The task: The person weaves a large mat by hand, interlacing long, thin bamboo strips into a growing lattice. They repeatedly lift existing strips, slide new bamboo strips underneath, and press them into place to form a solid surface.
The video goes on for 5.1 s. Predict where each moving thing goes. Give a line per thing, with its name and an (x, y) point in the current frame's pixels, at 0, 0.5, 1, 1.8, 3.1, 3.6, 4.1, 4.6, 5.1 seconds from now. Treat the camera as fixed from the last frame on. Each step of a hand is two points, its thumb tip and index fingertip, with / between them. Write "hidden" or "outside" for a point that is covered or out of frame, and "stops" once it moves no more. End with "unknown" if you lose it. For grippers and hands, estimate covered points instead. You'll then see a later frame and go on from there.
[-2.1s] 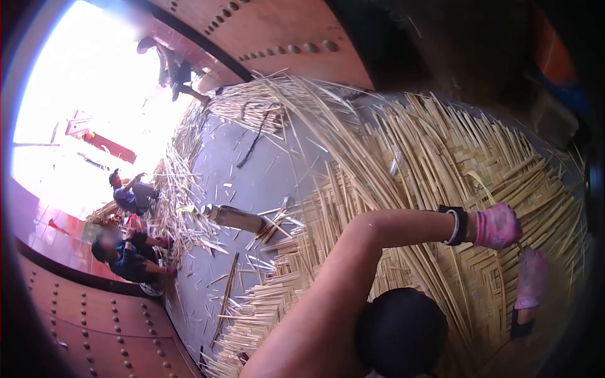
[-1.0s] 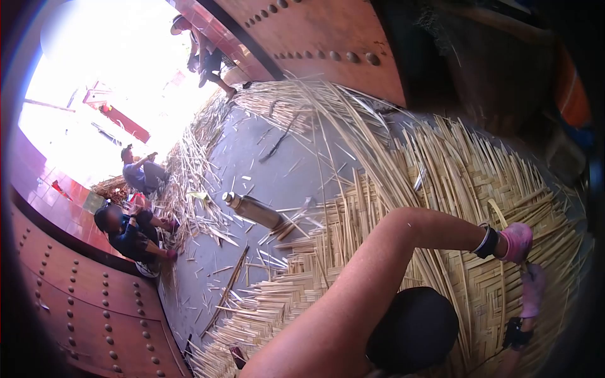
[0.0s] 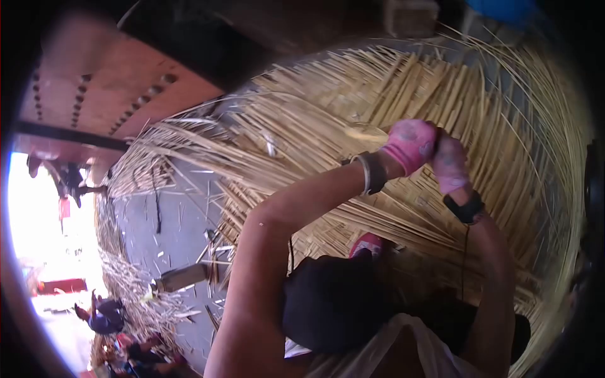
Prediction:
long flat bamboo strip: (373, 129) (385, 120) (382, 131) (391, 133) (372, 108) (410, 72) (429, 88) (410, 94) (333, 136)
left hand: (433, 138)/(429, 137) (300, 45)/(276, 38) (418, 155)/(422, 158) (428, 153)/(425, 148) (399, 132)/(399, 119) (383, 132)/(383, 130) (393, 138)/(389, 132) (384, 142)/(385, 142) (392, 148)/(394, 145)
right hand: (424, 134)/(421, 128) (423, 196)/(422, 185) (438, 174)/(438, 166) (444, 180)/(447, 175) (447, 179)/(450, 179) (455, 171)/(461, 174) (459, 172)/(463, 174) (451, 176)/(456, 175) (413, 105)/(417, 110)

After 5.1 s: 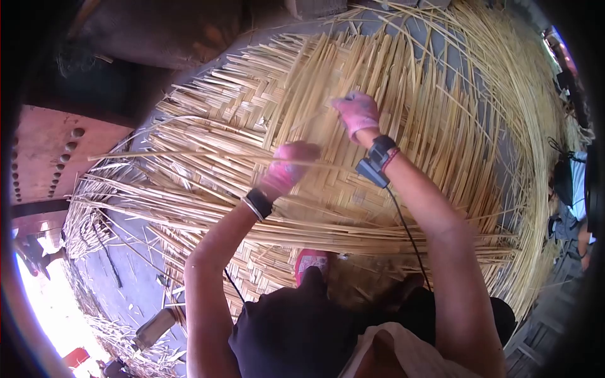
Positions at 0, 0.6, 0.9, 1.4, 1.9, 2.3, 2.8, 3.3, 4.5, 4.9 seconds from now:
long flat bamboo strip: (246, 158) (246, 107) (254, 94) (257, 108) (279, 127) (350, 74) (423, 125) (411, 120) (267, 133) (284, 127)
left hand: (316, 157)/(318, 151) (309, 130)/(316, 127) (321, 125)/(324, 119) (315, 131)/(314, 124) (318, 125)/(315, 117) (338, 130)/(346, 121) (361, 100)/(370, 116) (381, 118)/(384, 115) (297, 135)/(298, 134) (309, 133)/(309, 129)
right hand: (335, 100)/(341, 105) (320, 93)/(325, 86) (330, 78)/(334, 81) (315, 88)/(321, 83) (374, 174)/(379, 172) (412, 160)/(413, 161) (414, 154)/(413, 156) (392, 165)/(394, 165) stops

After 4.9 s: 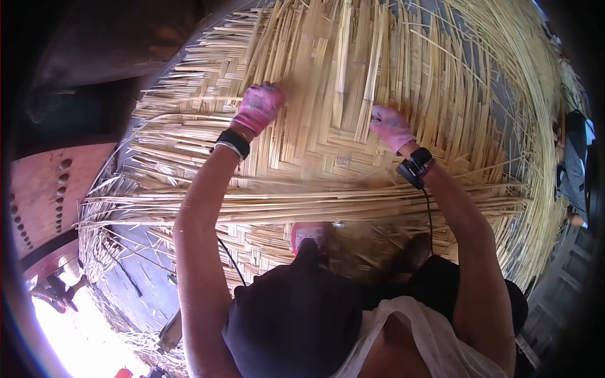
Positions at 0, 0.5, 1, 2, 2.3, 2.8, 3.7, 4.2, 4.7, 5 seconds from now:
long flat bamboo strip: (251, 102) (237, 106) (230, 114) (194, 84) (182, 107) (177, 110) (276, 39) (209, 88) (209, 114) (209, 114)
short thin bamboo sliver: hidden hidden hidden hidden hidden hidden hidden hidden (246, 35) (256, 23)
left hand: (279, 103)/(278, 98) (280, 99)/(276, 97) (250, 116)/(237, 113) (248, 85)/(241, 83) (238, 81)/(237, 84) (239, 85)/(235, 84) (254, 92)/(256, 83) (232, 93)/(231, 86) (241, 70)/(243, 67) (265, 48)/(258, 48)
right hand: (373, 120)/(375, 117) (375, 120)/(379, 116) (285, 115)/(287, 112) (268, 111)/(278, 111) (268, 113)/(271, 108) (268, 118)/(273, 111) (275, 103)/(283, 110) (269, 107)/(273, 105) (273, 128)/(270, 119) (290, 144)/(284, 139)

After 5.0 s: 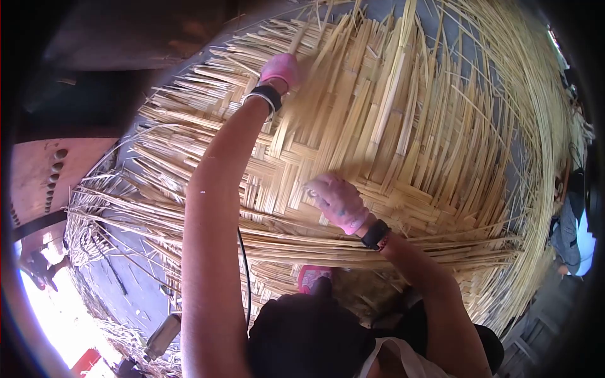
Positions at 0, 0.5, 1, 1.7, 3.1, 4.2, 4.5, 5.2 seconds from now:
short thin bamboo sliver: (297, 40) (243, 33) (293, 98) hidden hidden hidden hidden hidden
long narrow bamboo strip: hidden hidden hidden (370, 242) (290, 217) (339, 209) (354, 209) (386, 223)
left hand: (302, 70)/(293, 69) (262, 51)/(268, 53) (255, 155)/(257, 150) (353, 244)/(356, 230) (329, 216)/(331, 220) (269, 197)/(270, 196) (276, 199)/(278, 189) (337, 215)/(345, 212)
right hand: (318, 192)/(312, 185) (322, 173)/(320, 159) (336, 170)/(332, 170) (384, 256)/(385, 254) (400, 241)/(401, 231) (408, 229)/(409, 224) (412, 224)/(415, 220) (417, 234)/(419, 230)

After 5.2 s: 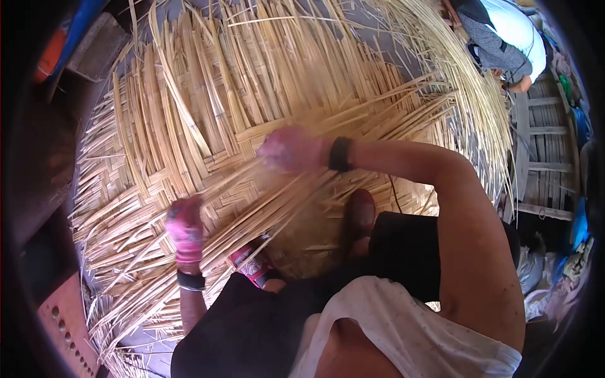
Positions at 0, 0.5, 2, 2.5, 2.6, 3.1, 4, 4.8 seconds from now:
small bunch of bamboo strips: hidden hidden (449, 228) (435, 234) (444, 225) (440, 216) (441, 245) (440, 210)
left hand: (193, 203)/(193, 196) (186, 189)/(195, 183) (340, 96)/(336, 95) (346, 118)/(341, 115) (349, 120)/(343, 117) (351, 129)/(345, 125) (372, 126)/(366, 123) (362, 141)/(360, 135)
right hand: (266, 161)/(271, 155) (256, 153)/(253, 138) (455, 239)/(468, 227) (444, 247)/(443, 249) (449, 237)/(446, 240) (448, 191)/(447, 198) (442, 232)/(438, 235) (443, 249)/(439, 247)

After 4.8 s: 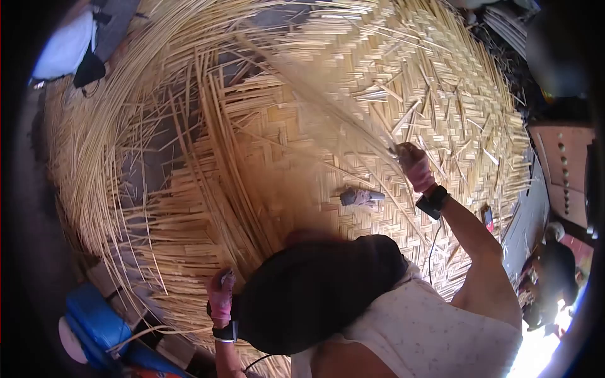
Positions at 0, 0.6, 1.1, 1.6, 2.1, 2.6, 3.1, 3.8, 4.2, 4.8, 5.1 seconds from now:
small bunch of bamboo strips: (345, 123) (334, 140) hidden hidden hidden hidden hidden hidden hidden hidden hidden
wide flat bamboo strip: hidden (340, 98) (176, 244) (222, 322) (250, 341) (253, 345) (243, 343) (186, 302) (177, 295) (232, 352) (248, 351)
left hand: (232, 277)/(228, 269) (234, 315)/(229, 308) (228, 348)/(226, 339) (276, 375)/(271, 368) (241, 331)/(240, 326) (247, 338)/(246, 335) (245, 354)/(244, 350) (221, 335)/(218, 328) (222, 322)/(219, 320) (229, 346)/(226, 345) (245, 338)/(240, 341)
right hand: (397, 150)/(394, 150) (360, 113)/(362, 111) (185, 220)/(185, 216) (219, 316)/(220, 310) (236, 314)/(234, 311) (245, 325)/(241, 320) (230, 312)/(229, 309) (195, 304)/(195, 300) (193, 297)/(193, 293) (223, 311)/(223, 306) (223, 312)/(223, 309)

